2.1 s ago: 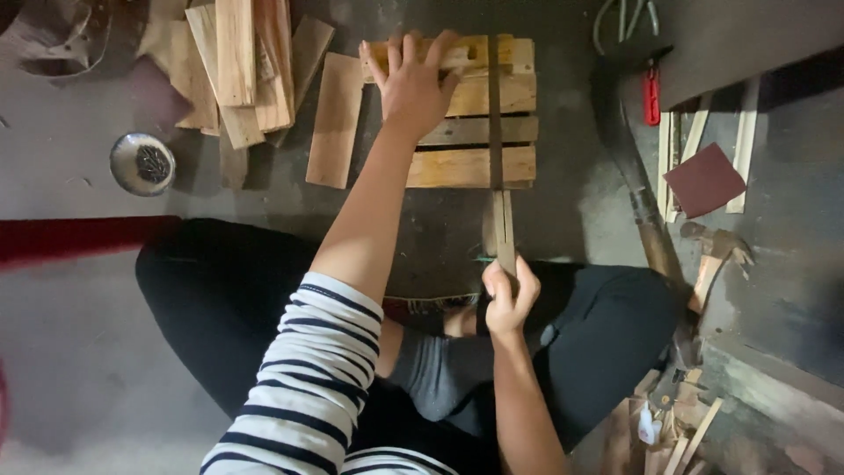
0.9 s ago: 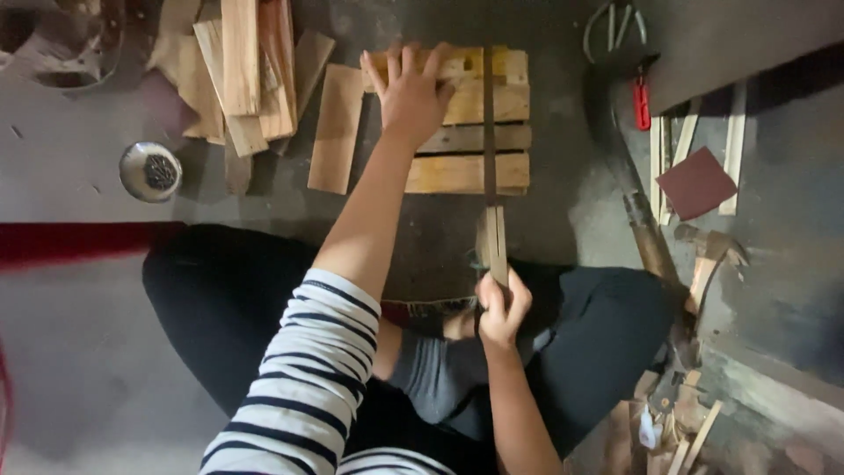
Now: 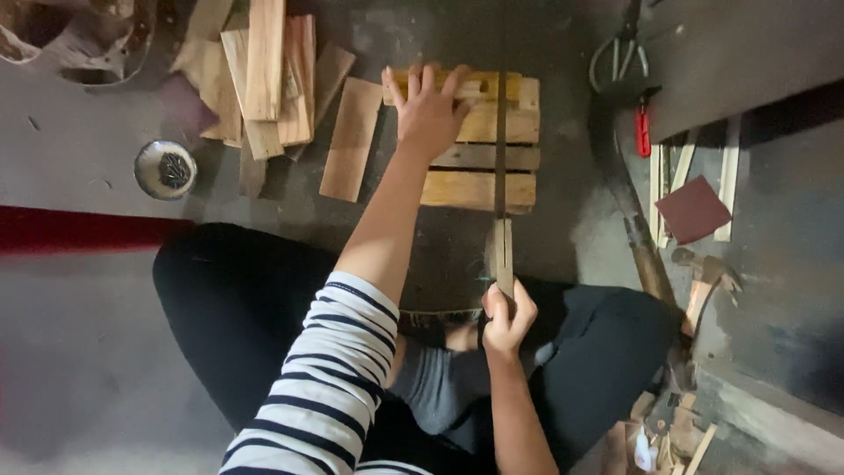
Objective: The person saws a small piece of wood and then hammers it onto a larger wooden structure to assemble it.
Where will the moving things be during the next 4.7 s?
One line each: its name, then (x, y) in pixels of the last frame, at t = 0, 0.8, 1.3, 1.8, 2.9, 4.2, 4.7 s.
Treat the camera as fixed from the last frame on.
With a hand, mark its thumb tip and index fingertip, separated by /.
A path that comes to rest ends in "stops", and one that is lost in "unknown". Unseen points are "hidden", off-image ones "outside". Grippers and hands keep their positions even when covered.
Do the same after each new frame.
hand saw with wooden handle: (501, 190) (505, 186) (530, 190) (546, 196) (502, 191) stops
left hand: (466, 102)/(462, 68) (467, 106)/(466, 73) (469, 104)/(469, 65) (491, 208)/(500, 159) (465, 96)/(457, 65) stops
right hand: (496, 291)/(488, 297) (501, 281)/(494, 292) (515, 295)/(507, 294) (524, 291)/(516, 312) (500, 291)/(491, 297) (495, 284)/(486, 287) (494, 284)/(487, 286)

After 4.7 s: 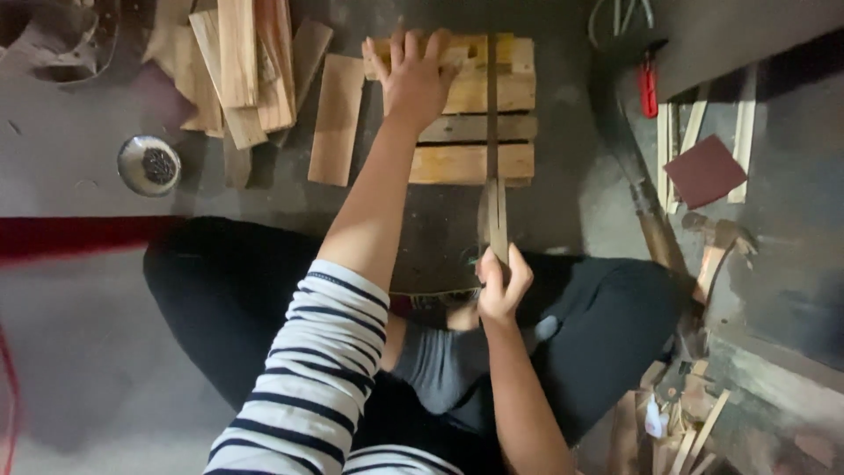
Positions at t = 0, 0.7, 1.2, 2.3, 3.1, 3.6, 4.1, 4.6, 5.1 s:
hand saw with wooden handle: (493, 156) (493, 157) (494, 157) (596, 114) (565, 124) (563, 132) stops
yellowish wooden slat with knots: (438, 54) (438, 53) (439, 56) (440, 55) (449, 52) (440, 93) (434, 124) (431, 93) (445, 65)
long hooked machete with wooden handle: (644, 194) (644, 194) (644, 194) (644, 194) (644, 194) (644, 194) (656, 192) (641, 232) (530, 200)
left hand: (450, 65)/(441, 34) (450, 65)/(444, 33) (452, 66)/(442, 34) (454, 66)/(448, 36) (464, 74)/(450, 37) (445, 81)/(452, 66) (447, 124)/(447, 110) (446, 79)/(448, 68) (454, 61)/(458, 50)
right hand: (491, 261)/(483, 264) (491, 261)/(483, 260) (490, 258)/(481, 263) (577, 190)/(582, 195) (540, 182)/(550, 179) (622, 171)/(656, 164) (633, 182)/(657, 173) (647, 213)/(619, 222) (534, 190)/(513, 214)

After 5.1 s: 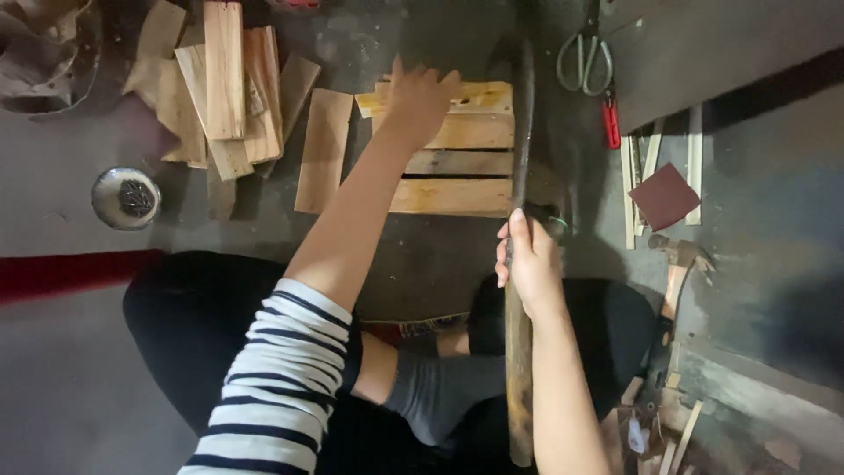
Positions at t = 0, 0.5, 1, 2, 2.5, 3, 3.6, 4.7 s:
long hooked machete with wooden handle: (518, 224) (504, 211) (500, 210) (500, 209) (499, 211) (501, 209) (497, 208) (635, 244)
left hand: (441, 95)/(445, 85) (434, 106)/(449, 83) (440, 103)/(451, 85) (435, 105)/(449, 83) (435, 109)/(448, 88) (441, 105)/(452, 86) (441, 104)/(450, 84) (441, 121)/(459, 82)
right hand: (521, 214)/(502, 237) (503, 203)/(490, 232) (496, 202)/(488, 232) (494, 204)/(487, 232) (494, 205)/(487, 233) (496, 204)/(489, 231) (492, 203)/(485, 229) (623, 228)/(623, 253)

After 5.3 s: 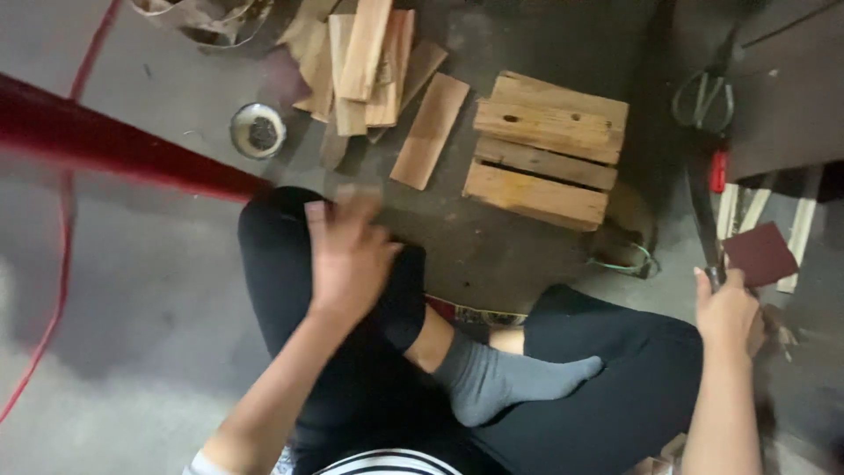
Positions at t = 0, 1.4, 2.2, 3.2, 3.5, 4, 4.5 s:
yellowish wooden slat with knots: (547, 129) (569, 133) (400, 64) (385, 64) stops
long hooked machete with wooden handle: (717, 277) (686, 298) stops
wooden panel with two cross battens: hidden hidden outside outside outside (607, 150) (592, 160)
left hand: (395, 249)/(382, 242) (513, 140)/(525, 105) (414, 85)/(399, 39) outside outside (556, 176)/(552, 168) (518, 173)/(525, 161)
right hand: (703, 272)/(723, 286) (671, 326)/(674, 326) (660, 320)/(662, 319) (641, 299)/(644, 301) (650, 301)/(653, 302) (640, 302)/(644, 307) (642, 310)/(644, 313)

